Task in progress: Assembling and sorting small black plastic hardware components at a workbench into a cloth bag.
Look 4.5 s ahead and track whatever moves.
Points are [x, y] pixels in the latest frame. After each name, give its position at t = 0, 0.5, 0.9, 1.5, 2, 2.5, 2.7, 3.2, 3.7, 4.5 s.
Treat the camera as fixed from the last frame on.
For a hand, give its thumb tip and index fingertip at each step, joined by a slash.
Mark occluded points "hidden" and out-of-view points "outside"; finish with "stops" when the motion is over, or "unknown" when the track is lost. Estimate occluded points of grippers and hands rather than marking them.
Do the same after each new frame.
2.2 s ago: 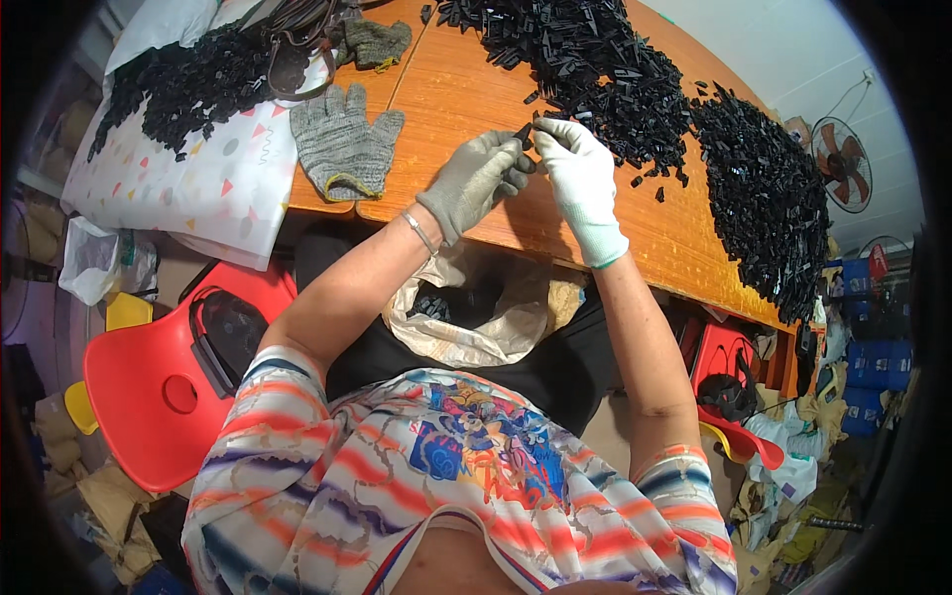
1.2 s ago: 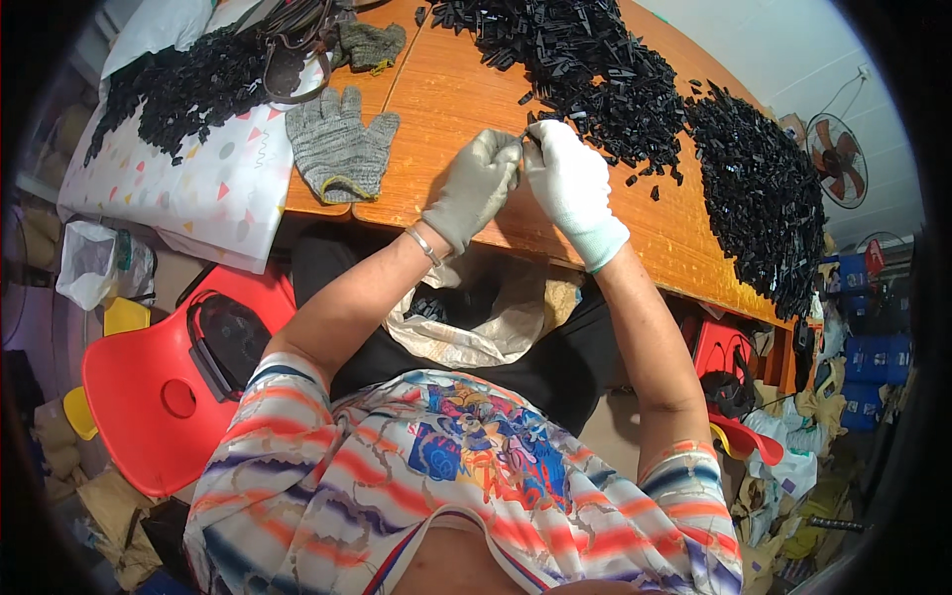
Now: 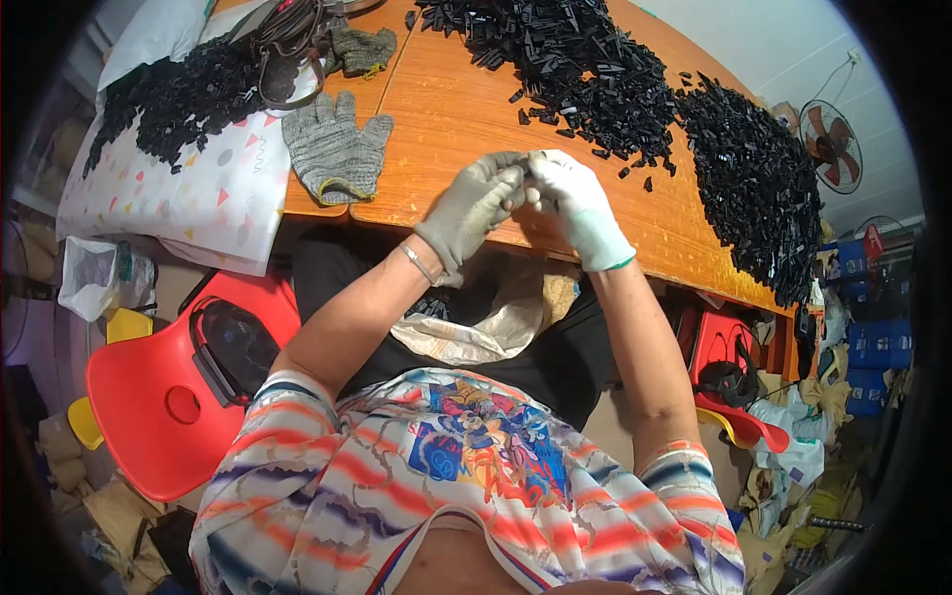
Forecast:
black plastic clip: hidden hidden hidden hidden [485, 90] [488, 111] [492, 129] [493, 144] [505, 152] [493, 141]
left hand: [518, 166]/[530, 166] [463, 291]/[473, 255] [522, 85]/[530, 64] [509, 93]/[525, 81] [471, 94]/[485, 81] [489, 110]/[492, 99] [498, 132]/[500, 129] [490, 155]/[499, 150] [504, 156]/[509, 154] [485, 142]/[502, 151]
right hand: [537, 160]/[530, 171] [517, 137]/[526, 139] [525, 120]/[529, 120] [537, 137]/[536, 128] [529, 155]/[529, 151] [527, 130]/[521, 128] [528, 122]/[522, 122] [517, 152]/[508, 146] [532, 148]/[516, 146] [518, 145]/[516, 137]

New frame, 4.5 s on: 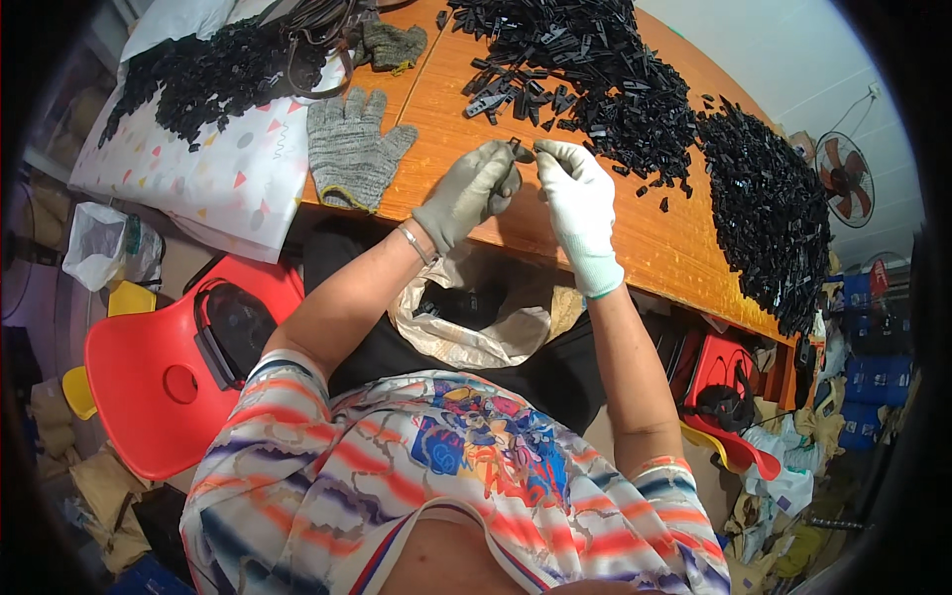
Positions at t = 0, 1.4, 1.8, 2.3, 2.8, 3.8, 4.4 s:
black plastic clip: [518, 149] [528, 176] [537, 209] [532, 205] [530, 207] hidden hidden
left hand: [510, 149]/[525, 160] [524, 163]/[532, 179] [535, 186]/[535, 213] [528, 192]/[538, 216] [519, 198]/[539, 205] [485, 108]/[472, 96] [500, 124]/[506, 127]
right hand: [542, 156]/[540, 147] [532, 179]/[543, 179] [549, 207]/[556, 206] [566, 186]/[563, 199] [548, 202]/[539, 194] [549, 151]/[564, 153] [550, 148]/[547, 150]

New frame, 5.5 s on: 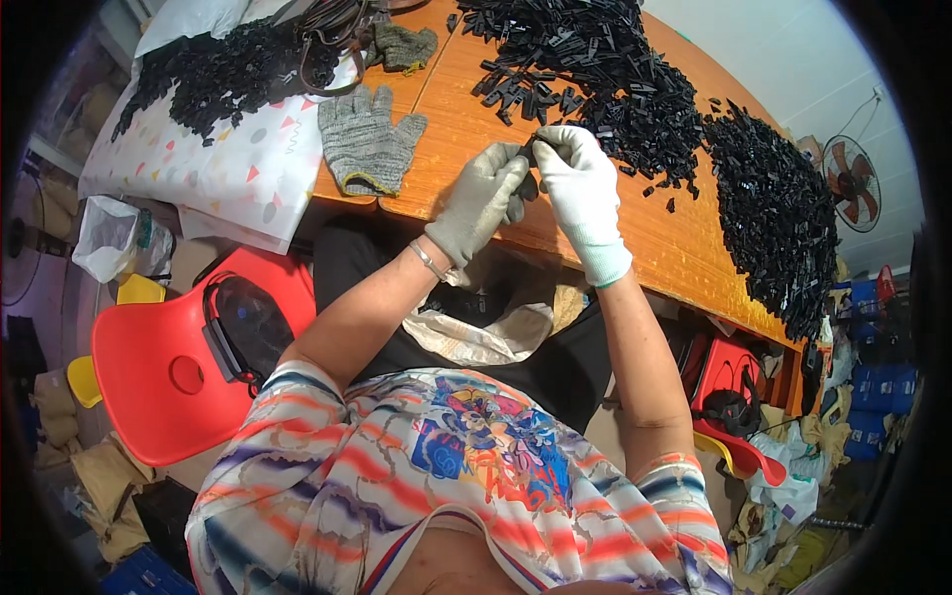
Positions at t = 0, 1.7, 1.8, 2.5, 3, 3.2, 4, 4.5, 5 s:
grey knitted work glove with yellow cuff: [366, 141] [366, 141] [366, 141] [373, 127] outside [400, 55] [388, 66] stops
black plastic clip: [530, 149] [529, 202] [526, 203] hidden hidden hidden hidden hidden hidden
left hand: [526, 157]/[534, 167] [520, 191]/[540, 185] [518, 195]/[539, 189] [385, 161]/[389, 141] [378, 4]/outside [360, 95]/[382, 74] [472, 105]/[479, 98] [475, 103]/[473, 93] [476, 108]/[468, 96]
right hand: [540, 142]/[541, 135] [535, 183]/[528, 194] [530, 183]/[524, 197] [477, 296]/[476, 269] [479, 304]/[475, 289] [479, 301]/[476, 290] [513, 136]/[516, 139] [541, 188]/[545, 186] [542, 182]/[545, 179]

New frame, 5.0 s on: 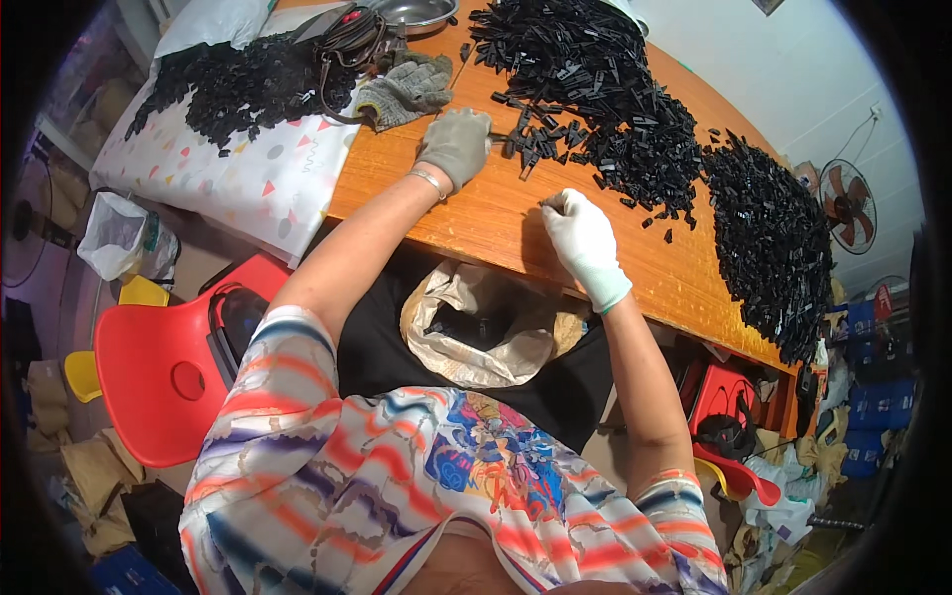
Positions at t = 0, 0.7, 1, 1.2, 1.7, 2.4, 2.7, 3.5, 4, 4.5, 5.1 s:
black plastic clip: [498, 137] [538, 167] [537, 162] [535, 163] [535, 174] [530, 186] [540, 198] [528, 237] hidden hidden hidden
left hand: [485, 138]/[478, 125] [525, 174]/[541, 175] [525, 169]/[535, 175] [527, 170]/[532, 175] [525, 178]/[533, 186] [527, 178]/[522, 199] [529, 187]/[528, 206] [518, 224]/[531, 243] [487, 261]/[498, 246] [530, 162]/[534, 158] [514, 167]/[531, 170]
right hand: [546, 211]/[549, 208] [550, 170]/[548, 161] [553, 168]/[552, 157] [549, 169]/[549, 155] [539, 181]/[546, 167] [529, 190]/[540, 194] [555, 203]/[552, 206] [530, 218]/[534, 227] [565, 179]/[565, 177] [551, 165]/[564, 165] [564, 187]/[558, 184]

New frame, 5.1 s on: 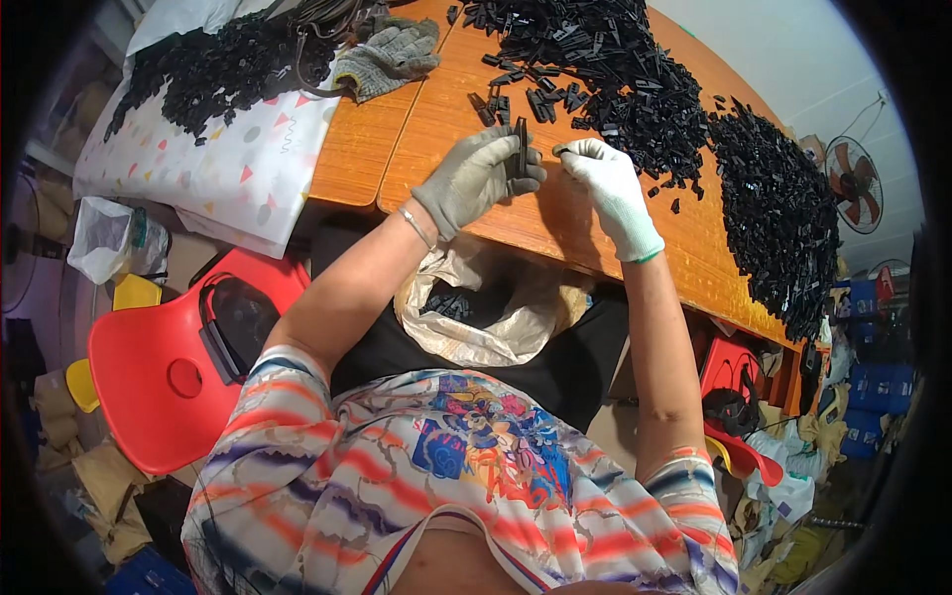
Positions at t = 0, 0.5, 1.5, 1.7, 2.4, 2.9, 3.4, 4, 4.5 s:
black plastic clip: [521, 147] [525, 144] [526, 154] [525, 153] [542, 148] [527, 217] hidden hidden hidden
black plastic clip: hidden hidden hidden hidden hidden hidden [495, 104] [497, 108] [498, 133]
left hand: [510, 134]/[529, 137] [518, 146]/[532, 150] [520, 149]/[526, 166] [516, 147]/[520, 168] [524, 148]/[530, 156] [517, 222]/[523, 237] [481, 135]/[492, 119] [484, 130]/[478, 120] [499, 147]/[501, 141]
right hand: [565, 156]/[558, 151] [546, 138]/[539, 130] [532, 154]/[539, 149] [527, 156]/[537, 153] [571, 141]/[557, 146] [532, 209]/[543, 228] [600, 150]/[607, 143] [567, 175]/[561, 183] [540, 166]/[530, 166]

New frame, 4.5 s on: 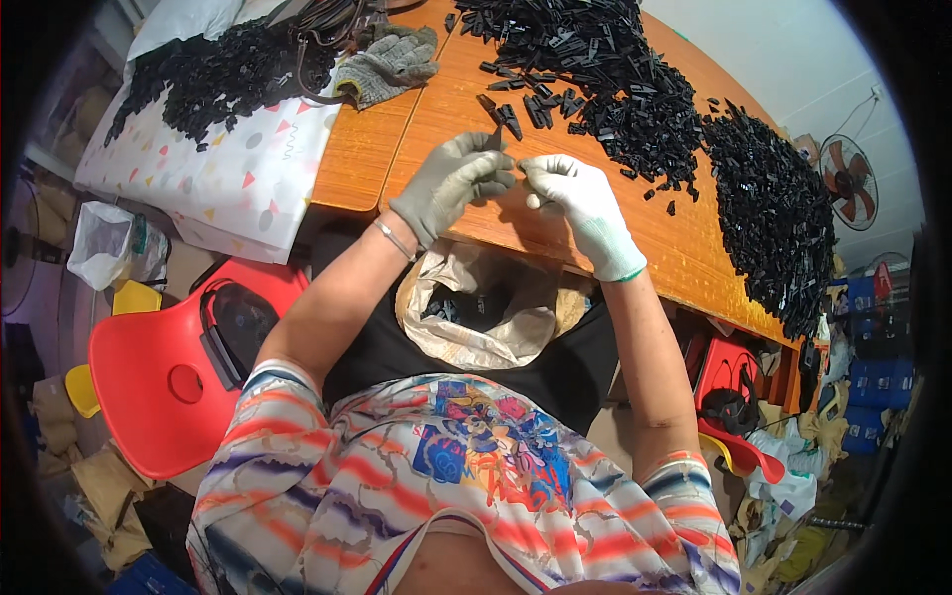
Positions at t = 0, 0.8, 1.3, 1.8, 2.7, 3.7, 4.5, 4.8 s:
black plastic clip: [495, 140] [518, 159] [521, 154] [523, 157] [528, 164] [540, 161] hidden hidden
left hand: [496, 153]/[498, 148] [517, 169]/[519, 161] [508, 162]/[527, 168] [513, 160]/[525, 176] [519, 168]/[527, 179] [524, 169]/[528, 177] [482, 254]/[495, 230] [485, 111]/[495, 97]
right hand: [537, 171]/[527, 172] [524, 185]/[535, 166] [544, 159]/[539, 153] [546, 156]/[542, 147] [538, 166]/[537, 152] [571, 164]/[555, 168] [637, 169]/[635, 187] [617, 165]/[635, 172]

